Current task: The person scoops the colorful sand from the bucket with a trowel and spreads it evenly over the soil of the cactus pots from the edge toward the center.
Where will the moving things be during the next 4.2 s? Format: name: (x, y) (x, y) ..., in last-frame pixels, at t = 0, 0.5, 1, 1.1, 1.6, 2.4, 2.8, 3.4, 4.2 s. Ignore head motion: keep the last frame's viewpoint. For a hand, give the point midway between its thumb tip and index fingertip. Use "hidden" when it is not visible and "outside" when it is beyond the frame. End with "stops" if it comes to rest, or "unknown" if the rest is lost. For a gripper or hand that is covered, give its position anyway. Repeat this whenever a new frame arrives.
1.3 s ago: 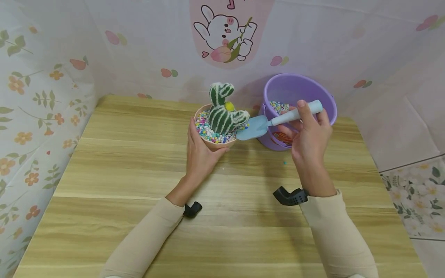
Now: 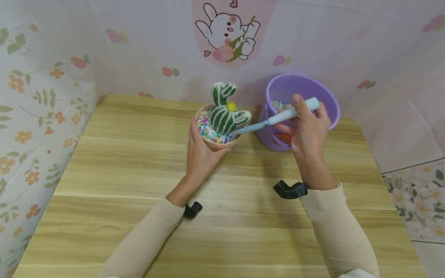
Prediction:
light blue trowel: (275, 120) (276, 120) (281, 117) (281, 116) (295, 108) (327, 99) (331, 99) (329, 98) (318, 97)
peach pot with green cactus: (219, 125) (219, 125) (219, 125) (219, 125) (219, 125) (220, 125) (221, 125) (222, 120) (225, 114)
right hand: (302, 99) (301, 100) (306, 96) (308, 94) (325, 90) (368, 83) (371, 82) (360, 82) (342, 77)

